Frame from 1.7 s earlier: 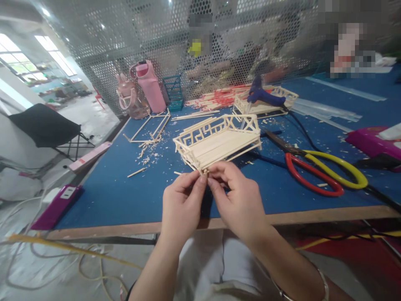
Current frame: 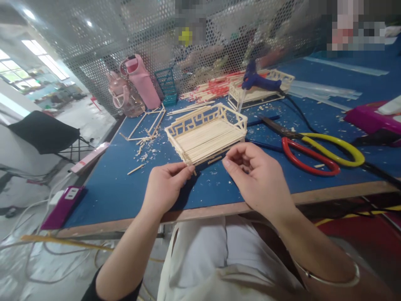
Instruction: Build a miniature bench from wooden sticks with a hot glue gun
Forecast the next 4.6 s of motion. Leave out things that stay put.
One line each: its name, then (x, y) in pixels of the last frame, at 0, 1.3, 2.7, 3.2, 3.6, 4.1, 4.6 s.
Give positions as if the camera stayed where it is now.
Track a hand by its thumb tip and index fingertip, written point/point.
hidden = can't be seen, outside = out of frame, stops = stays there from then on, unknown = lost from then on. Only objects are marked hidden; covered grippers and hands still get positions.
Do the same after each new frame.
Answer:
short wooden stick: (194, 171) hidden (215, 148) (213, 145) (217, 143) (211, 139) (217, 136)
red and yellow handled scissors: (308, 146) (308, 146) (255, 197) (258, 202) (252, 193) (248, 181) (256, 182)
left hand: (196, 165)/(196, 169) (220, 193)/(226, 198) (212, 150)/(201, 158) (209, 147)/(200, 156) (217, 144)/(208, 154) (206, 145)/(218, 155) (213, 143)/(221, 138)
right hand: (225, 160)/(228, 161) (223, 191)/(229, 202) (235, 216)/(218, 182) (268, 243)/(215, 186) (234, 209)/(219, 174) (232, 197)/(222, 187) (240, 202)/(222, 177)

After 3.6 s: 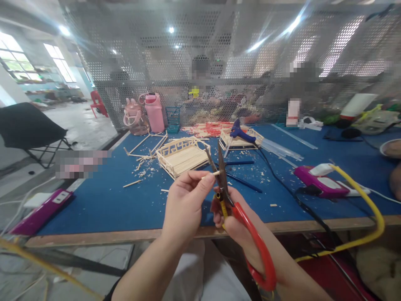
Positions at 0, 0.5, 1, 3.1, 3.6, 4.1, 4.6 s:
short wooden stick: (215, 174) (211, 171) (215, 169) (193, 196) (189, 193) (182, 186) (175, 179)
red and yellow handled scissors: (233, 212) (231, 207) (236, 207) (263, 182) stops
left hand: (216, 175)/(208, 180) (208, 174)/(214, 182) (212, 173)/(217, 171) (191, 199)/(192, 203) (190, 197)/(189, 200) unknown
right hand: (221, 219)/(211, 197) (218, 218)/(212, 209) (225, 221)/(213, 200) unknown

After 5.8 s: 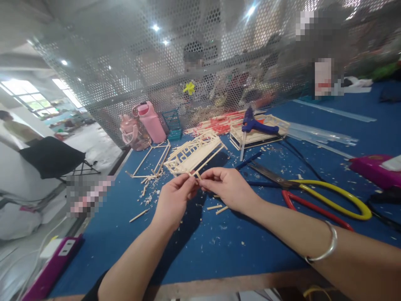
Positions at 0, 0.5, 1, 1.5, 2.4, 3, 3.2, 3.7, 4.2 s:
miniature wooden stick bench: (195, 155) (198, 159) (201, 161) (200, 160) stops
short wooden stick: (198, 177) (196, 184) hidden hidden (196, 187) (196, 186) (197, 186) hidden hidden
left hand: (201, 176)/(199, 177) (205, 186)/(201, 187) (206, 186)/(203, 189) (203, 183)/(200, 186) (202, 178)/(197, 185) (196, 185)/(199, 186) (195, 188)/(197, 186) (207, 185)/(202, 185) (204, 183)/(203, 186)
right hand: (199, 183)/(198, 182) (200, 189)/(199, 192) (201, 189)/(198, 194) (199, 186)/(196, 189) (203, 186)/(201, 188) (204, 186)/(198, 192) stops

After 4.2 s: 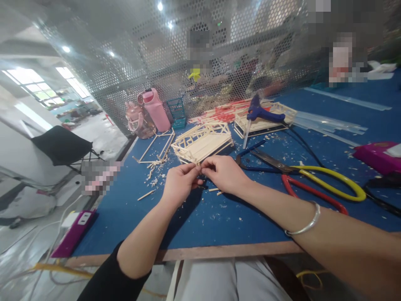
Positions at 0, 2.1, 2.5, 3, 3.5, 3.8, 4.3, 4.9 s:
miniature wooden stick bench: (203, 144) (190, 151) (189, 152) (199, 156) (208, 151) (208, 150) (199, 145) (201, 145)
blue hot glue gun: (261, 113) (265, 104) (222, 143) (220, 148) (250, 114) (292, 86) (234, 144) (221, 154)
left hand: (206, 166)/(205, 170) (186, 171)/(188, 177) (183, 173)/(170, 168) (184, 173)/(175, 163) (191, 174)/(185, 160) (193, 163)/(189, 157) (182, 153)/(182, 164) (182, 154)/(185, 165)
right hand: (204, 170)/(200, 174) (245, 124)/(227, 148) (226, 149)/(214, 158) (228, 153)/(218, 168) (252, 114)/(238, 136) (294, 84)/(267, 111) (236, 145)/(247, 178) (222, 158)/(227, 179)

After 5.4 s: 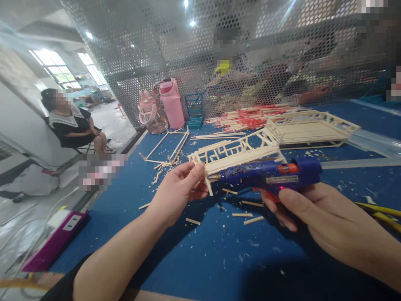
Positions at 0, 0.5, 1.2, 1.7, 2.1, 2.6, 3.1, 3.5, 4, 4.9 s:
miniature wooden stick bench: (237, 154) (237, 155) (238, 154) (238, 154) (239, 156) (239, 155) (237, 152) (231, 151) (238, 142) (243, 145)
blue hot glue gun: (274, 176) (282, 176) (277, 176) (280, 177) (286, 184) (280, 180) (278, 171) (275, 170) (287, 165) (286, 174)
left hand: (210, 160)/(208, 174) (208, 161)/(205, 178) (209, 161)/(207, 174) (210, 161)/(208, 173) (210, 161)/(207, 173) (209, 161)/(207, 173) (208, 160)/(206, 171) (206, 159)/(199, 175) (202, 166)/(205, 167) (206, 170)/(213, 172)
right hand: (274, 186)/(275, 214) (279, 186)/(297, 224) (278, 190)/(284, 217) (282, 190)/(299, 228) (290, 199)/(321, 236) (283, 192)/(310, 231) (285, 177)/(276, 200) (285, 173)/(302, 218) (303, 168)/(289, 195) (303, 184)/(289, 204)

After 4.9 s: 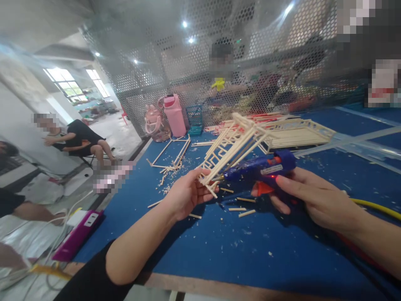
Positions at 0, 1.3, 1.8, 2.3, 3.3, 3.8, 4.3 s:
miniature wooden stick bench: (235, 149) (239, 147) (240, 147) (238, 145) (228, 149) (216, 149) (221, 149)
blue hot glue gun: (263, 170) (257, 180) (257, 181) (258, 181) (279, 177) (316, 92) (290, 133)
left hand: (205, 171)/(211, 172) (207, 170)/(215, 172) (206, 169)/(212, 173) (207, 170)/(214, 172) (201, 163)/(205, 168) (198, 159)/(197, 164) (194, 158)/(199, 164)
right hand: (271, 175)/(269, 193) (267, 187)/(284, 209) (264, 190)/(289, 212) (264, 192)/(287, 215) (290, 189)/(288, 203) (318, 99)/(310, 92) (270, 169)/(268, 174)

